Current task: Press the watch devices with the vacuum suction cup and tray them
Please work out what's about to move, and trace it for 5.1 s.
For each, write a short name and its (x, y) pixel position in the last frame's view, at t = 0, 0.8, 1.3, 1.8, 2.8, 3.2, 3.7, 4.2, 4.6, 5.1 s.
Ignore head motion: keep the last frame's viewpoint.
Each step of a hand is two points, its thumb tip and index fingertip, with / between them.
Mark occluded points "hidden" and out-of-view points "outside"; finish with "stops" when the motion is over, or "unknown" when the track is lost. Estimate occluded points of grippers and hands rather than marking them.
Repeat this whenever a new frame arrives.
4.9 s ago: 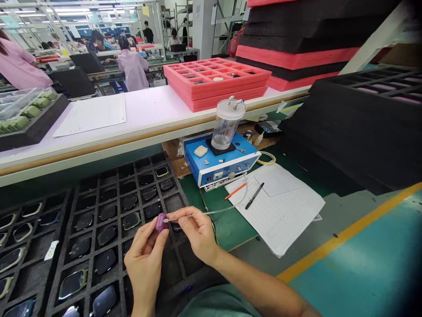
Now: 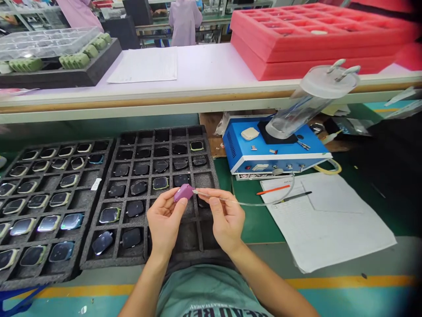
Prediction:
clear vacuum tube with suction tip: (247, 204) (248, 205) (248, 205) (249, 203) (240, 198) (240, 198) (240, 198) (244, 200) (245, 201) (241, 198)
right hand: (212, 198)/(206, 194) (215, 196)/(210, 192) (215, 195)/(210, 192) (216, 195)/(210, 192) (218, 191)/(207, 187) stops

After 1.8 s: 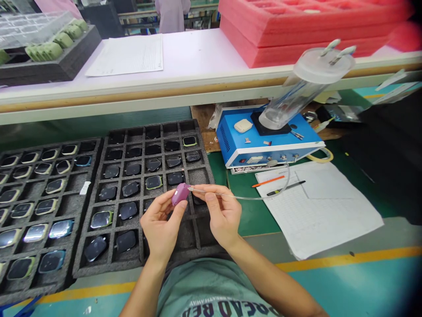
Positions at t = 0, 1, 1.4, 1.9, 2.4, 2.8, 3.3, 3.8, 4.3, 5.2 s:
clear vacuum tube with suction tip: (244, 197) (235, 193) (235, 192) (234, 193) (239, 195) (240, 195) (236, 193) stops

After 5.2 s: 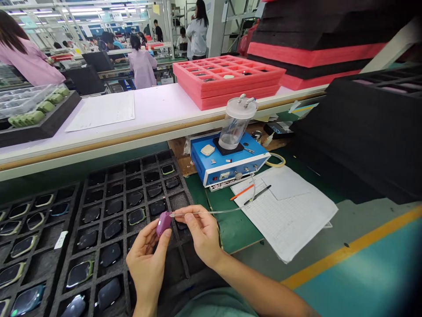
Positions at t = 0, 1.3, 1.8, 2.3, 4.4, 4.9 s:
clear vacuum tube with suction tip: (220, 211) (214, 220) (214, 220) (211, 223) (269, 200) hidden
black foam tray of purple watches: (392, 84) (392, 84) (392, 84) (392, 84) (392, 84) (384, 77)
left hand: (169, 230)/(159, 221) (171, 219)/(164, 213) (186, 246)/(182, 237) outside unknown

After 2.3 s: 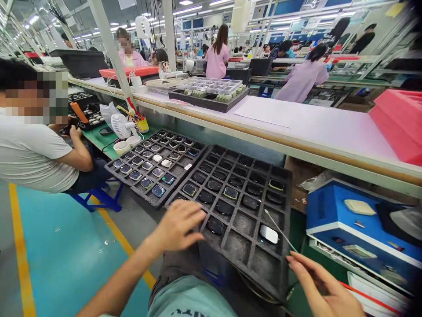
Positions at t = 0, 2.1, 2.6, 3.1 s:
clear vacuum tube with suction tip: (295, 251) outside hidden hidden

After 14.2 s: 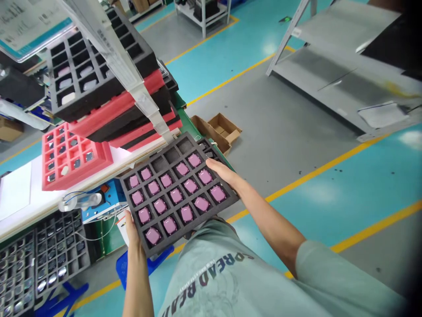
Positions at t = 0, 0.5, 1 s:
black foam tray of purple watches: (175, 192) (101, 267) (112, 267)
right hand: (204, 160)/(198, 158) (137, 222)/(135, 208) (144, 210)/(140, 198)

